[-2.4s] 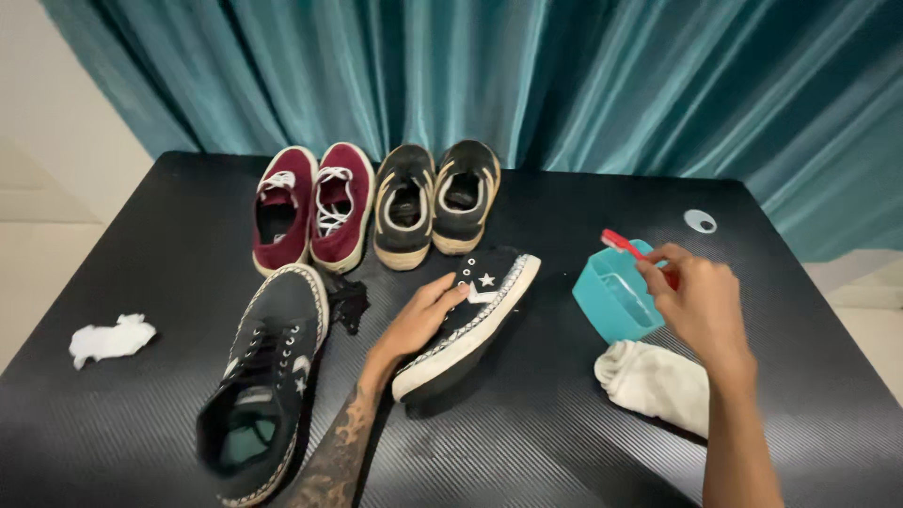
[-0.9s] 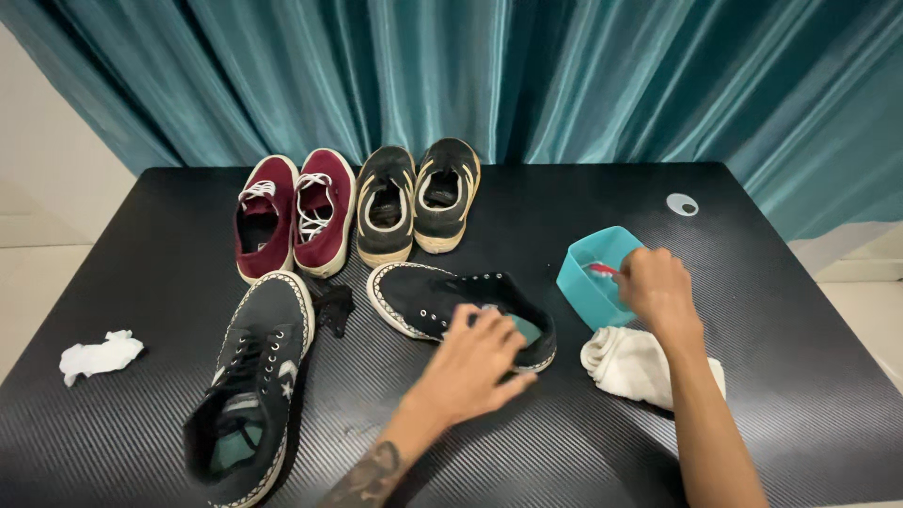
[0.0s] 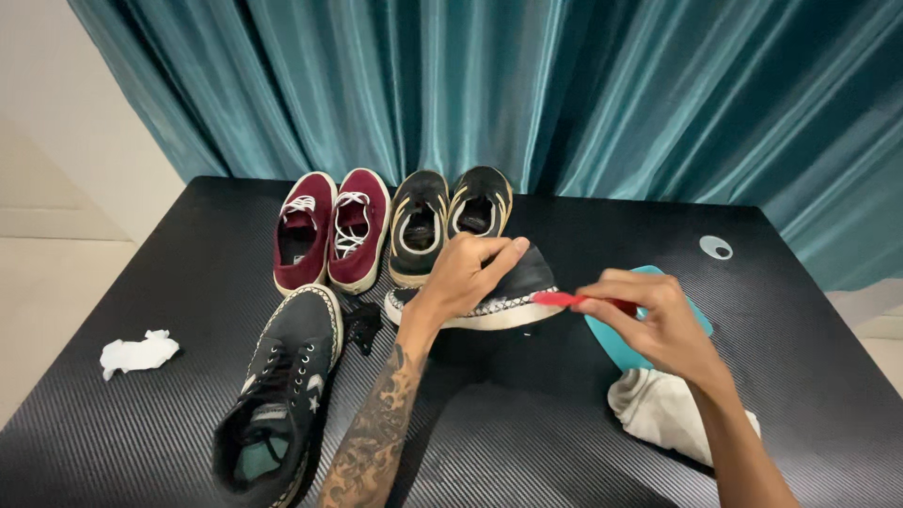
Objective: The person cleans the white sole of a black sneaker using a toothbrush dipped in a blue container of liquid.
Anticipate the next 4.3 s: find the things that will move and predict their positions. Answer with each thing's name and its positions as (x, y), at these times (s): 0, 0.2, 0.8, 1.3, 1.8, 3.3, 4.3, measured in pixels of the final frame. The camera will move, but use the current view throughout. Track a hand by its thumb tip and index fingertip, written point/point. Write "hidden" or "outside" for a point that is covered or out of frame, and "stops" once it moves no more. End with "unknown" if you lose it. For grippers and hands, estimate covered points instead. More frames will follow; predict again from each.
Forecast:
black sneaker without laces: (487, 299) (485, 291) (492, 277) (504, 259) stops
red toothbrush: (581, 301) (578, 277) (562, 290) (562, 280) (568, 283) (581, 276) (584, 278)
left hand: (522, 239)/(493, 280) (513, 233)/(484, 274) (506, 220)/(481, 264) (493, 207)/(485, 251) (496, 207)/(489, 258) (489, 215)/(487, 267) (477, 229)/(468, 270)
right hand: (580, 297)/(566, 303) (584, 283)/(572, 278) (565, 297)/(569, 293) (568, 283)/(565, 281) (573, 283)/(572, 289) (582, 280)/(575, 282) (581, 288)/(577, 287)

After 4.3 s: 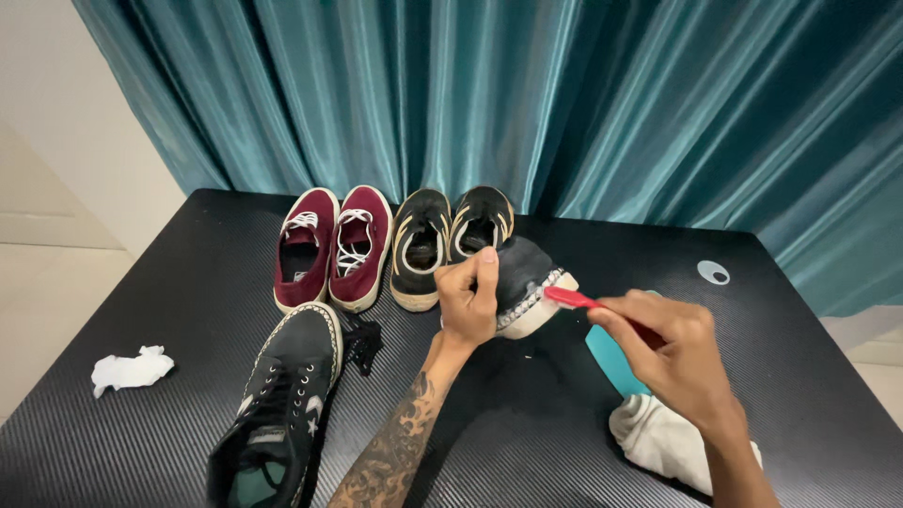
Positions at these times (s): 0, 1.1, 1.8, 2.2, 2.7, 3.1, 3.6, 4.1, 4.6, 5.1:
black sneaker without laces: (522, 286) (512, 286) (507, 283) stops
red toothbrush: (595, 306) (595, 301) (588, 293) (582, 282) (587, 284) (561, 317) (561, 317) (561, 307) (580, 292) (577, 285)
left hand: (489, 254)/(478, 295) (474, 254)/(461, 298) (463, 252)/(453, 298) (457, 251)/(449, 294) stops
right hand: (593, 316)/(588, 315) (593, 310)/(585, 318) (586, 305)/(579, 316) (585, 295)/(577, 310) (584, 297)/(577, 300) (562, 330)/(568, 318) (563, 323)/(574, 315) (565, 316)/(578, 307) (579, 311)/(584, 306) (578, 299)/(570, 321)

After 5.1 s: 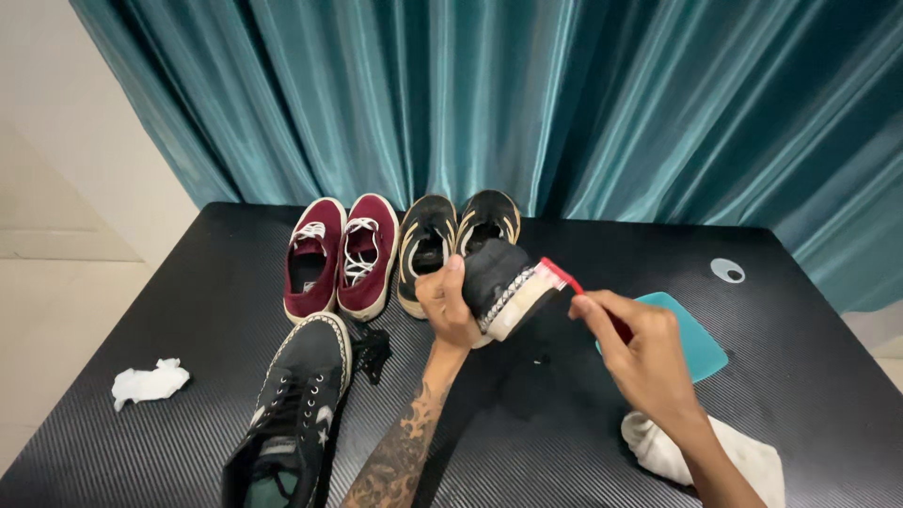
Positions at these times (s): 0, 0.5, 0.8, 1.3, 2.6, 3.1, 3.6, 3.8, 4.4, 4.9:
black sneaker without laces: (505, 288) (505, 289) (504, 288) (505, 291) (519, 305) (519, 312) (503, 343) (506, 330) (518, 325) (509, 321)
red toothbrush: (578, 289) (580, 289) (579, 287) (577, 288) (578, 229) (557, 224) (480, 263) (525, 250) (657, 335) (612, 322)
left hand: (455, 261)/(450, 304) (452, 261)/(447, 305) (454, 259)/(449, 304) (456, 262)/(448, 305) (471, 274)/(495, 295) (481, 296)/(458, 281) (482, 326)/(471, 344) (478, 321)/(468, 347) (486, 342)/(459, 373) (478, 333)/(467, 364)
right hand: (580, 303)/(573, 326) (581, 301)/(574, 323) (581, 300)/(573, 323) (581, 303)/(570, 326) (554, 257)/(576, 258) (542, 273)/(570, 245) (484, 325)/(497, 296) (511, 289)/(527, 270) (660, 333)/(678, 336) (628, 343)/(622, 336)

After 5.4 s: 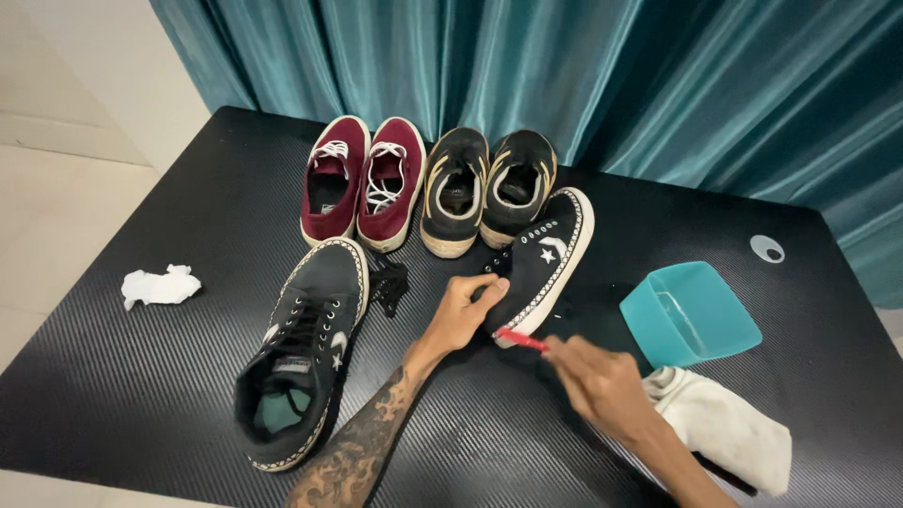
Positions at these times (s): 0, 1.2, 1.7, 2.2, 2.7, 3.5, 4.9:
red toothbrush: (538, 344) (544, 339) (548, 338) (557, 329) (564, 316) (568, 324) (594, 281)
right hand: (552, 358)/(544, 348) (558, 358)/(548, 350) (559, 357)/(551, 353) (570, 347)/(557, 343) (569, 331)/(557, 320) (570, 330)/(558, 323) (597, 297)/(588, 290)

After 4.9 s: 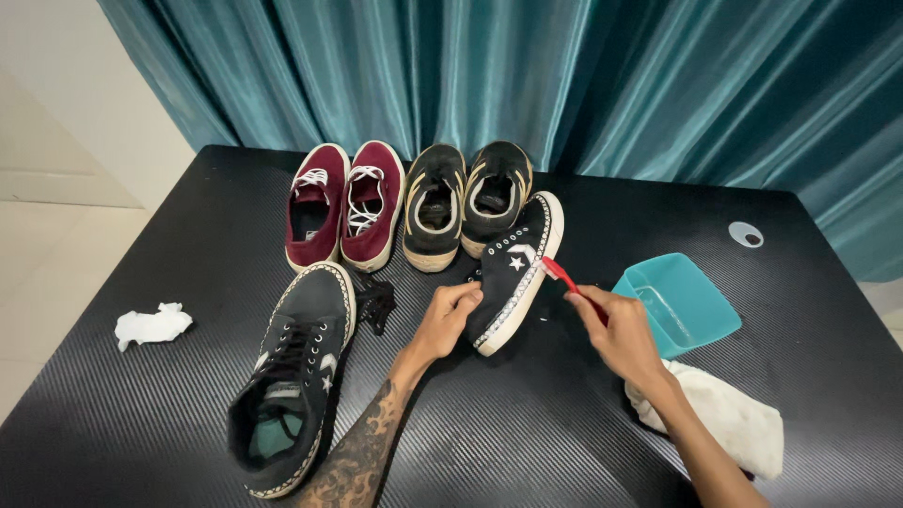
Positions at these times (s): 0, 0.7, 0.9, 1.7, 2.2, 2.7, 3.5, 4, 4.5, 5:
red toothbrush: (570, 284) (538, 325) (524, 347) (513, 351) (516, 346) (528, 343) (539, 321) (558, 287) (552, 305) (543, 335)
left hand: (480, 294)/(479, 313) (480, 293)/(476, 317) (480, 291)/(457, 313) (479, 290)/(460, 314) (479, 291)/(459, 313) (479, 291)/(479, 312) stops
right hand: (574, 298)/(565, 293) (540, 336)/(536, 330) (527, 360)/(526, 360) (529, 364)/(521, 359) (528, 357)/(523, 348) (530, 350)/(521, 346) (541, 332)/(533, 330) (560, 300)/(550, 300) (548, 316)/(541, 309) (539, 345)/(529, 336)

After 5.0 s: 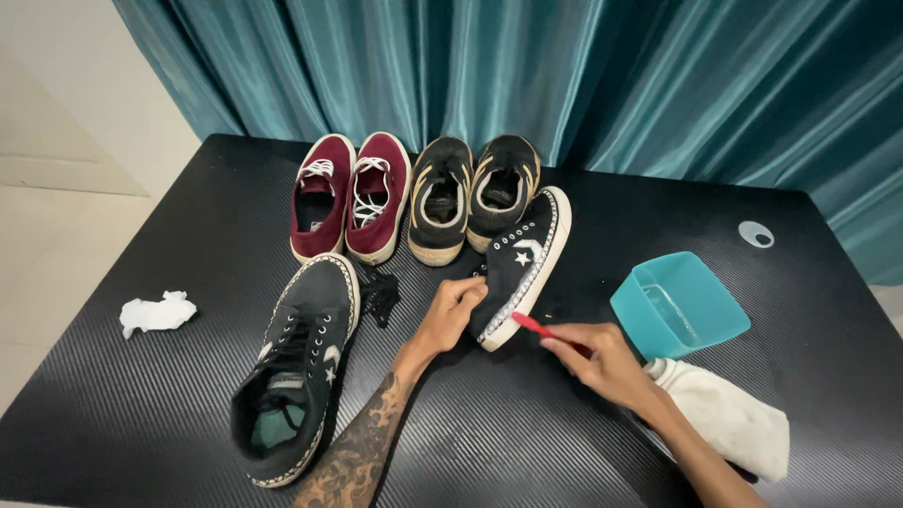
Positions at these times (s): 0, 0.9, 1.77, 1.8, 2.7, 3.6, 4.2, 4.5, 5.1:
black sneaker without laces: (522, 267) (521, 268) (521, 265) (520, 266) (523, 267) (522, 266) (529, 269) (504, 290) (502, 297)
red toothbrush: (549, 333) (554, 319) (517, 360) (517, 362) (550, 324) (558, 311) (574, 304) (537, 342) (533, 338)
left hand: (485, 288)/(482, 311) (485, 284)/(463, 307) (483, 284)/(462, 305) (484, 284)/(463, 305) (485, 284)/(478, 309) (485, 284)/(481, 309) (506, 283)/(485, 305) (465, 294)/(457, 318) (466, 296)/(451, 318)
right hand: (545, 343)/(535, 333) (554, 333)/(550, 317) (548, 360)/(532, 352) (549, 364)/(528, 356) (552, 334)/(545, 330) (558, 325)/(550, 317) (576, 313)/(559, 310) (541, 352)/(534, 340) (535, 351)/(531, 341)

